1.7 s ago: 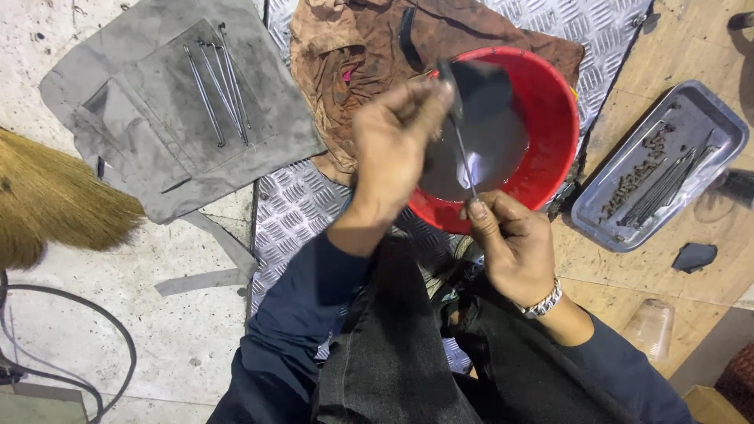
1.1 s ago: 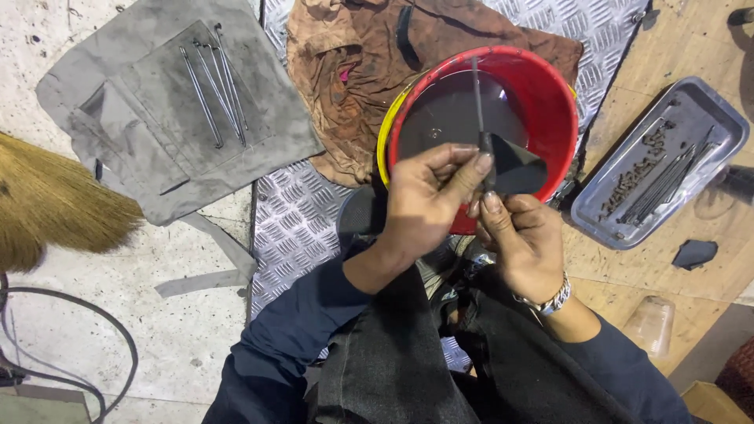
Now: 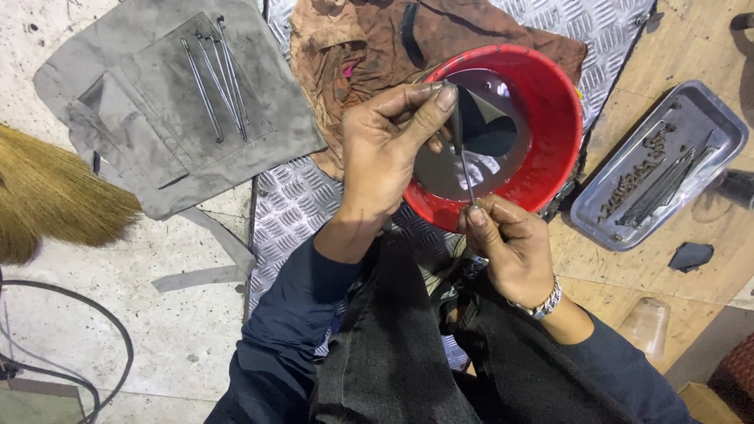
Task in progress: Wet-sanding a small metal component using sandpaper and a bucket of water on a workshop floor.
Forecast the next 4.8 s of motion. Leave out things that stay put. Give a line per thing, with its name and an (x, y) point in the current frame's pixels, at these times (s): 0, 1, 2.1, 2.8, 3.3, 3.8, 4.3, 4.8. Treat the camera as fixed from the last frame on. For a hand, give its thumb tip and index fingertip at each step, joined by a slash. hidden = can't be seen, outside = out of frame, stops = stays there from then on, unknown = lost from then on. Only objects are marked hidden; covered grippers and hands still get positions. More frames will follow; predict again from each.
folded dark sandpaper piece: (483, 127) (498, 157) (474, 113) (475, 111) (481, 141) (488, 142) (470, 115) (491, 151)
left hand: (448, 98)/(449, 91) (468, 134)/(471, 133) (436, 92)/(440, 94) (435, 90)/(441, 94) (446, 118)/(449, 119) (456, 116)/(460, 117) (436, 97)/(441, 96) (458, 124)/(462, 125)
right hand: (474, 209)/(458, 227) (478, 201)/(463, 220) (464, 206)/(459, 222) (470, 200)/(465, 213) (467, 202)/(462, 215) (473, 198)/(468, 219) (470, 205)/(452, 219) (474, 205)/(455, 217)

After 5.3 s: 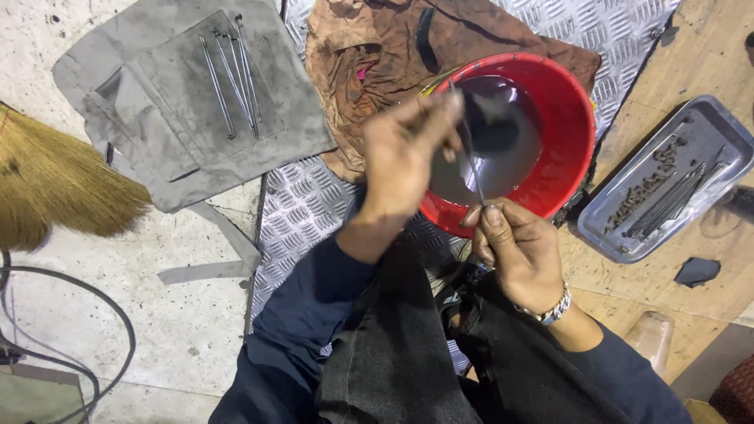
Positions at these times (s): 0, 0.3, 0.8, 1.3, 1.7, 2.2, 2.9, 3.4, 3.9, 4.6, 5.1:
thin metal spoke: (469, 150) (476, 147) (478, 182) (501, 199) (458, 107) (464, 118) (515, 182) (494, 160) (490, 134) (476, 155) (467, 157)
folded dark sandpaper piece: (489, 127) (501, 153) (462, 192) (486, 230) (503, 165) (513, 178) (506, 244) (518, 180) (522, 158) (498, 105) (478, 103)
left hand: (457, 104)/(462, 103) (470, 129)/(472, 128) (435, 120)/(452, 156) (456, 228)/(469, 214) (473, 184)/(480, 156) (481, 182)/(475, 169) (482, 239)/(486, 222) (489, 180)/(489, 165) (487, 152)/(484, 143) (467, 100)/(462, 96) (450, 102)/(447, 100)
right hand: (493, 207)/(466, 223) (496, 205)/(472, 220) (515, 191)/(507, 205) (538, 184)/(552, 163) (500, 209)/(483, 205) (488, 212)/(490, 220) (535, 130)/(538, 109) (597, 120)/(596, 81) (494, 203)/(487, 196) (484, 212)/(467, 219) (478, 213)/(471, 214)

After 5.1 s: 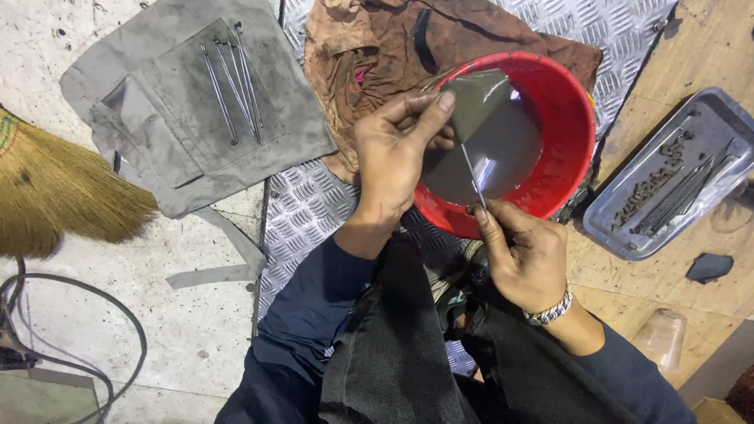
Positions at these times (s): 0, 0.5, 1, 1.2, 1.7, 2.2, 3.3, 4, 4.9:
thin metal spoke: (467, 155) (459, 161) (454, 164) (452, 162) (459, 155) (476, 139) (489, 122) (486, 126) (479, 141)
folded dark sandpaper piece: (476, 101) (473, 104) (461, 110) (459, 109) (474, 104) (504, 125) (522, 154) (516, 129) (496, 84)
left hand: (447, 101)/(445, 99) (434, 91)/(440, 101) (427, 98)/(433, 111) (422, 93)/(426, 104) (437, 90)/(442, 103) (470, 113)/(474, 122) (494, 136)/(494, 139) (486, 122)/(486, 124) (459, 80)/(462, 85)
right hand: (479, 212)/(471, 214) (474, 219)/(458, 227) (468, 218)/(463, 225) (470, 218)/(463, 221) (471, 214)/(462, 216) (482, 203)/(478, 203) (490, 192)/(484, 207) (492, 196)/(479, 204) (497, 205)/(480, 211)

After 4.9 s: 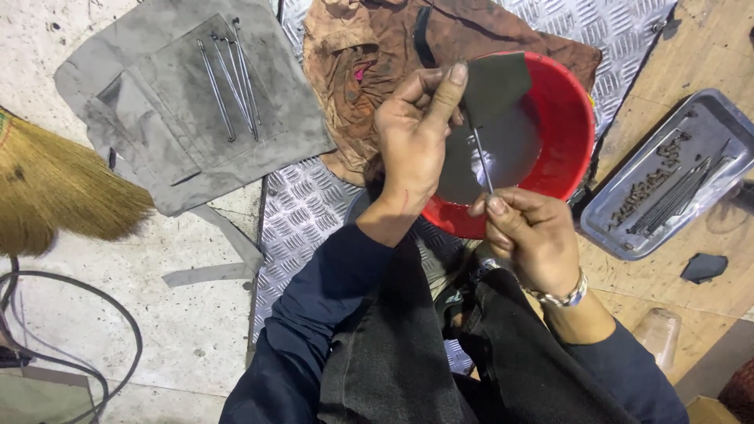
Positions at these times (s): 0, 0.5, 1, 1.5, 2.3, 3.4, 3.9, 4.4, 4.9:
thin metal spoke: (478, 141) (491, 102) (480, 139) (488, 141) (508, 148) (569, 150) (613, 192) (625, 195) (622, 186)
folded dark sandpaper piece: (496, 85) (524, 141) (503, 103) (513, 89) (521, 171) (540, 212) (489, 166) (528, 180) (554, 232)
left hand: (460, 81)/(462, 86) (500, 118)/(500, 123) (472, 90)/(478, 97) (473, 78)/(476, 84) (514, 149)/(512, 148) (536, 189)/(528, 194) (468, 150)/(469, 136) (512, 184)/(528, 146) (530, 246)/(531, 208)
right hand: (495, 205)/(478, 211) (493, 177)/(490, 196) (486, 205)/(482, 204) (502, 218)/(485, 225) (587, 160)/(609, 132) (643, 79)/(636, 76) (686, 162)/(661, 153) (660, 187)/(646, 177) (647, 181)/(648, 177)

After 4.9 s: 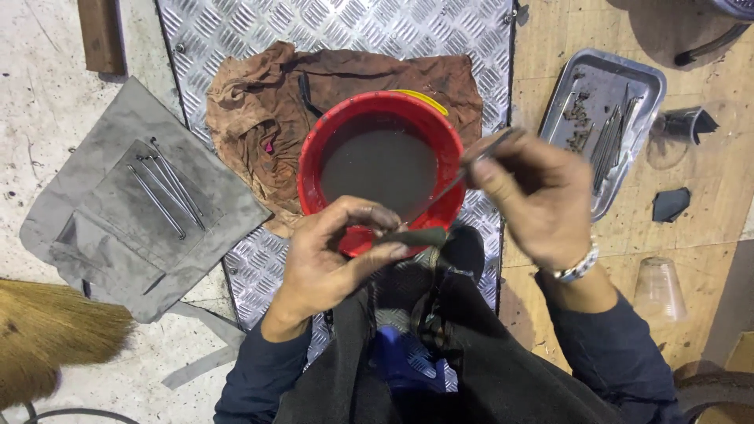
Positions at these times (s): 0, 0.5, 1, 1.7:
thin metal spoke: (457, 180) (425, 200) (425, 242) (440, 227)
folded dark sandpaper piece: (415, 238) (419, 234) (409, 258) (411, 288)
left hand: (401, 256)/(387, 225) (402, 230)/(400, 213) (410, 233)/(409, 230) (401, 261)/(405, 256)
right hand: (471, 170)/(474, 165) (429, 209)/(434, 184) (419, 211)/(415, 217) (455, 207)/(455, 211)

